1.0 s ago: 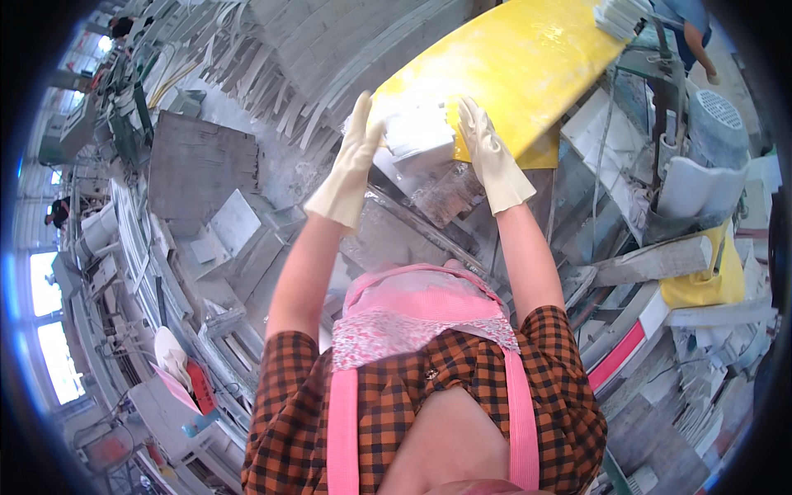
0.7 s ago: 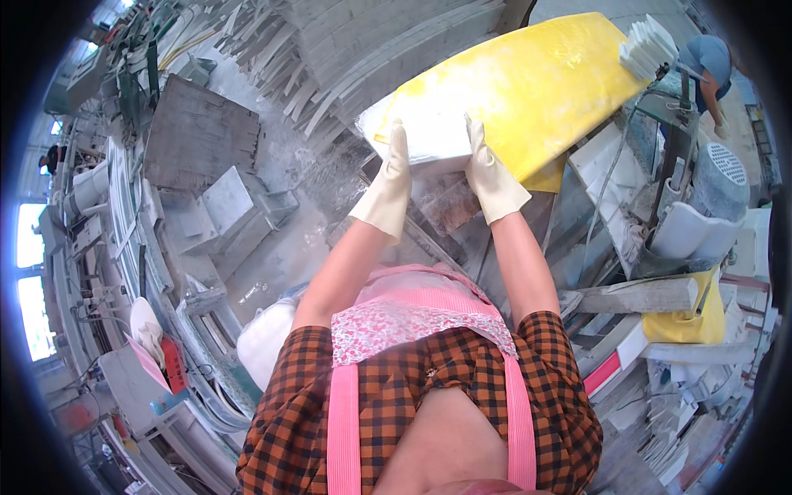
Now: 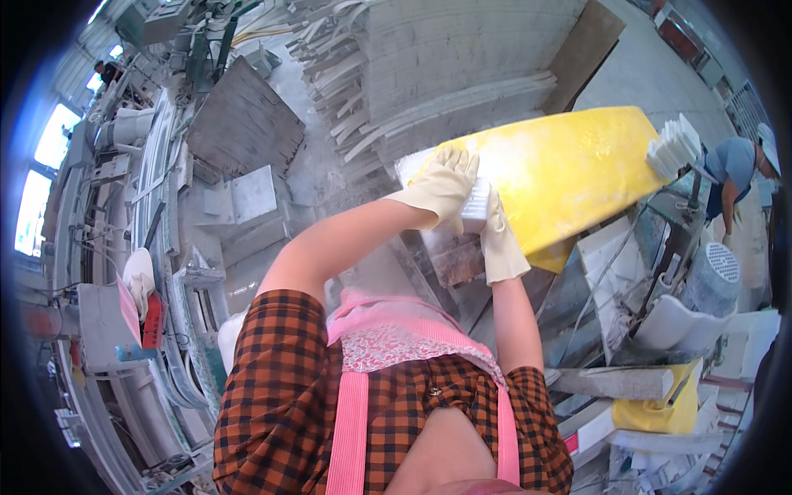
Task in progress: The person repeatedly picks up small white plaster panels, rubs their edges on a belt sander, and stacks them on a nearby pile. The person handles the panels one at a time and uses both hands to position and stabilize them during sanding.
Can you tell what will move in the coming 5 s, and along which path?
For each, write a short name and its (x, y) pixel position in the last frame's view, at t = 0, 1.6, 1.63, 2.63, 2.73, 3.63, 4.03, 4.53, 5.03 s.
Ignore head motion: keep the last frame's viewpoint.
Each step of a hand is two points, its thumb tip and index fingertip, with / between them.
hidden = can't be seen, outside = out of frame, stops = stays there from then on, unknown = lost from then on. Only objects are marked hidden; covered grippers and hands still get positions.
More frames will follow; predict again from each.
stack of small white square tiles: (470, 200) (398, 68) (393, 54) outside outside outside stops
left hand: (453, 223)/(473, 152) (385, 56)/(408, 69) (380, 42)/(402, 53) outside outside outside outside/(377, 2) (377, 1)/(379, 8) outside
right hand: (481, 196)/(485, 176) (503, 247)/(507, 241) (502, 243)/(506, 238) (484, 182)/(485, 178) (483, 182)/(484, 179) (461, 122)/(464, 122) (447, 6)/(454, 6) outside outside

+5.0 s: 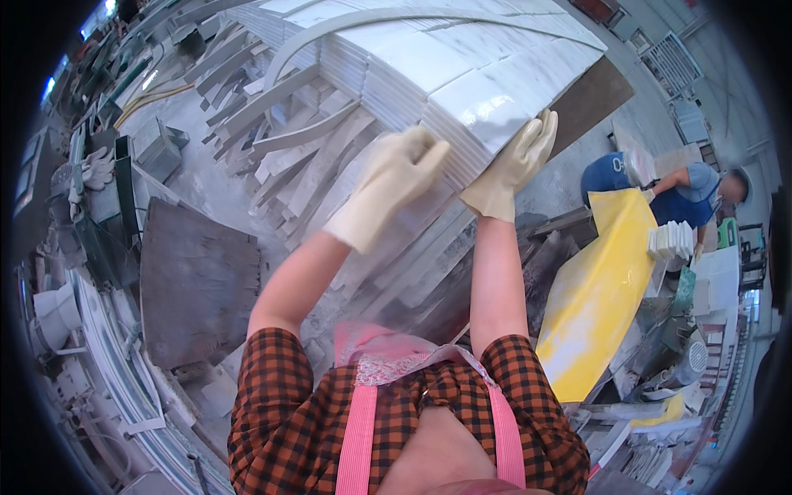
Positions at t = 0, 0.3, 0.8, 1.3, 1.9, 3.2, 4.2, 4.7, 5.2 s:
stack of small white square tiles: (483, 121) (480, 122) (485, 118) (487, 127) (463, 128) (483, 136) (464, 133) stops
left hand: (431, 143)/(430, 145) (431, 126)/(416, 89) (449, 133)/(422, 101) (431, 126)/(417, 93) (406, 273)/(414, 260) (407, 155)/(404, 158) (380, 202)/(388, 189) (458, 314)/(461, 308) (472, 319)/(489, 305)
right hand: (533, 123)/(550, 113) (538, 132)/(544, 119) (507, 137)/(557, 111) (489, 137)/(550, 117) (521, 288)/(507, 291) (537, 165)/(537, 145) (502, 258)/(504, 249) (548, 365)/(561, 357) (551, 331)/(569, 324)

